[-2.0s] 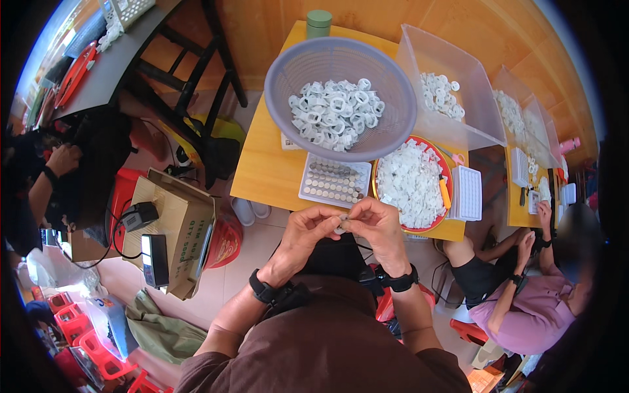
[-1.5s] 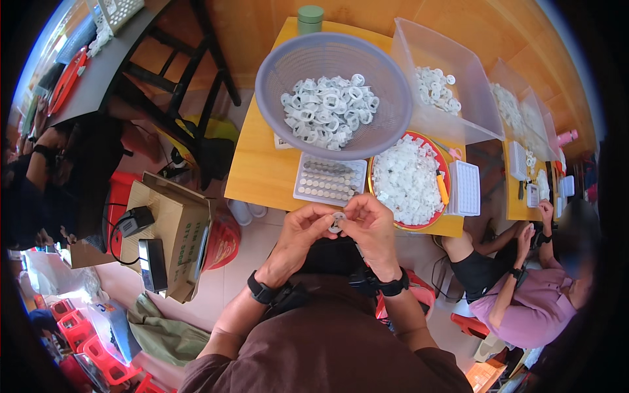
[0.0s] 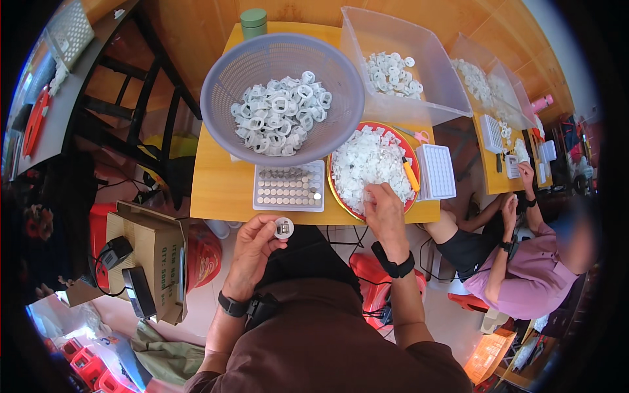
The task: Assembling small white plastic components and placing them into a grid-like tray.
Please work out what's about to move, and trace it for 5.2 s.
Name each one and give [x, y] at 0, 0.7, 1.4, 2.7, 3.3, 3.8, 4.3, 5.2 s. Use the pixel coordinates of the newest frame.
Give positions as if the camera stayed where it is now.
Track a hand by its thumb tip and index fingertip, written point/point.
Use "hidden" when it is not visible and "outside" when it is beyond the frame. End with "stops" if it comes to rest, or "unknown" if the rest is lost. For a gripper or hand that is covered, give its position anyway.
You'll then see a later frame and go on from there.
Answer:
round white plastic housing: [283, 228] [287, 230] [290, 232] [293, 231] [295, 233] [297, 233] [297, 224] [295, 225]
small white plastic cover: hidden [379, 189] [366, 192] [296, 232] [298, 233] [298, 234] hidden hidden
right hand: [371, 204]/[370, 191] [382, 187]/[380, 179] [368, 192]/[367, 186] [305, 232]/[299, 223] [307, 232]/[302, 225] [307, 233]/[305, 227] [303, 228]/[302, 220] [299, 223]/[303, 220]

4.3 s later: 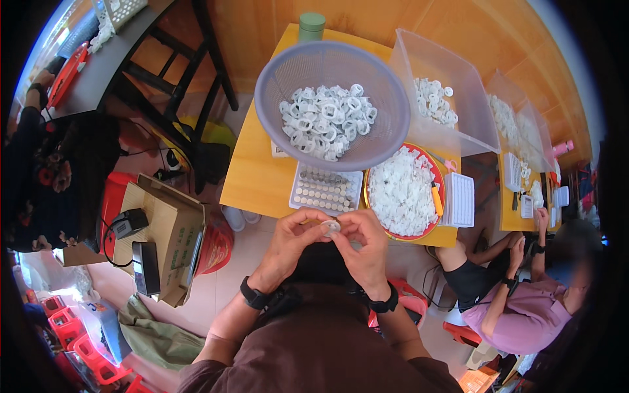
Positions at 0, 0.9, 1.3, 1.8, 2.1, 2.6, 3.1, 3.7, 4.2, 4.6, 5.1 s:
round white plastic housing: [330, 228] [327, 228] [331, 224] [329, 224] [333, 225] [333, 219] [323, 216] [429, 124] hidden hidden hidden
left hand: [327, 228]/[331, 221] [329, 228]/[330, 222] [329, 228]/[330, 215] [323, 231]/[329, 212] [321, 231]/[329, 216] [328, 225]/[333, 209] [316, 218]/[325, 206] [303, 221]/[308, 197] [339, 235]/[353, 179] [338, 227]/[394, 178] [337, 227]/[365, 174]
right hand: [336, 233]/[337, 224] [331, 228]/[335, 225] [335, 228]/[337, 218] [337, 227]/[336, 215] [338, 229]/[337, 217] [340, 224]/[343, 217] [331, 221]/[335, 214] [438, 133]/[440, 124] [377, 190]/[358, 163] [377, 203]/[356, 175] [368, 198]/[347, 172]

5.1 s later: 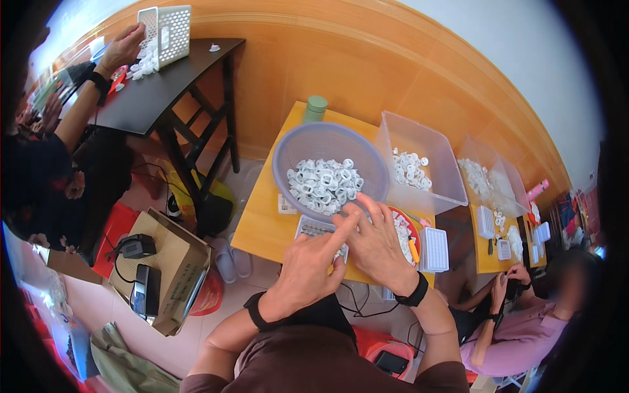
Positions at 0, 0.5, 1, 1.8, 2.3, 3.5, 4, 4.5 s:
left hand: [333, 258]/[354, 216] [339, 257]/[354, 210] [339, 272]/[358, 244] [300, 265]/[308, 252] [295, 262]/[302, 248] [313, 269]/[320, 264] [303, 261]/[312, 259] [303, 258]/[313, 255]
right hand: [355, 239]/[341, 219] [348, 242]/[337, 221] [367, 234]/[365, 214] [332, 217]/[332, 208] [348, 202]/[343, 190] [324, 274]/[325, 267] [344, 258]/[346, 253] [345, 255]/[347, 254]

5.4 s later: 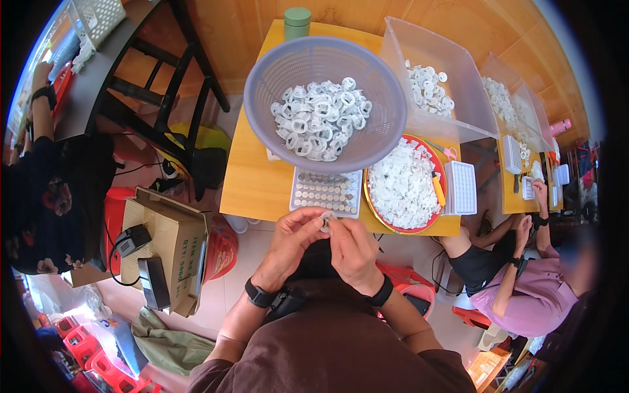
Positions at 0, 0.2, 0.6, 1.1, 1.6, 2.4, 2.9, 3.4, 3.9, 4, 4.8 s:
silver button cell battery: hidden hidden [347, 202] [348, 200] [325, 219] hidden hidden hidden hidden hidden hidden
left hand: [318, 221]/[326, 209] [313, 217]/[321, 207] [304, 217]/[315, 208] unknown
right hand: [336, 229]/[335, 221] [331, 235]/[331, 219] [356, 197]/[356, 194] [355, 200]/[354, 195] [334, 222]/[335, 217] [335, 225]/[335, 219] [340, 228]/[344, 226] [444, 194]/[455, 170] [401, 207]/[404, 199] [403, 208]/[406, 200] [364, 217]/[361, 206]

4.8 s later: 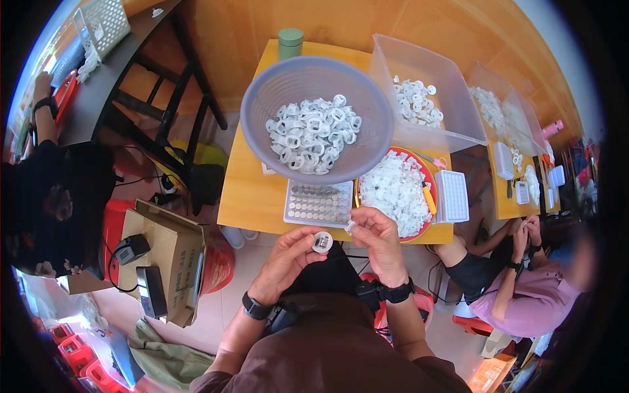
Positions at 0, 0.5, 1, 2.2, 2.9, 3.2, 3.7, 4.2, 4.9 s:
small white plastic cover: [350, 226] [329, 231] [316, 239] hidden hidden hidden hidden hidden hidden
left hand: [310, 236]/[322, 230] [302, 231]/[313, 224] [308, 233]/[317, 224] [321, 242]/[323, 233] [316, 241]/[317, 238] [315, 235]/[314, 229] [318, 246]/[322, 226] [320, 245]/[322, 227] [315, 239]/[319, 228]
right hand: [356, 226]/[353, 216] [334, 233]/[332, 226] [323, 238]/[320, 231] [327, 241]/[329, 237] [320, 242]/[324, 240] [324, 242]/[324, 231] [331, 239]/[329, 230] [331, 240]/[330, 233] [328, 241]/[333, 235]

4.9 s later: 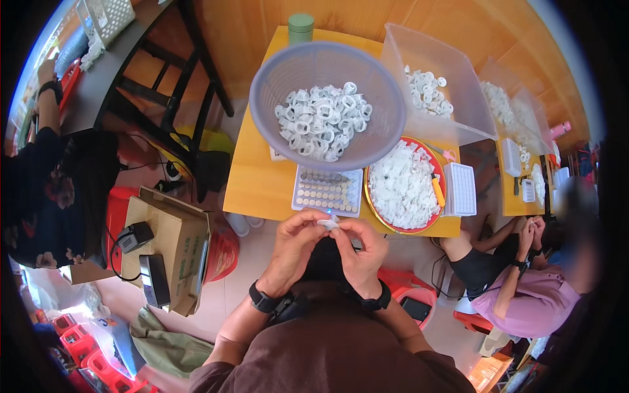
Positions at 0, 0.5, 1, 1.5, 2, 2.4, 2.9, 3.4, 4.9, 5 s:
round white plastic housing: hidden hidden hidden hidden hidden [331, 161] [323, 228] [316, 220] [324, 226] [325, 225]
left hand: [321, 229]/[326, 217] [316, 225]/[318, 214] [308, 215]/[313, 203] [299, 216]/[304, 209] [302, 221]/[308, 214] [297, 212]/[306, 201] [309, 225]/[321, 215] [300, 215]/[316, 208] [316, 222]/[325, 214] [317, 221]/[327, 214]
right hand: [335, 230]/[340, 224] [330, 227]/[334, 223] [446, 109]/[444, 101] [355, 137]/[346, 131] [342, 140]/[339, 140] [336, 153]/[333, 151] [331, 225]/[329, 220] [354, 210]/[356, 205] [332, 230]/[331, 224] [334, 228]/[335, 224]

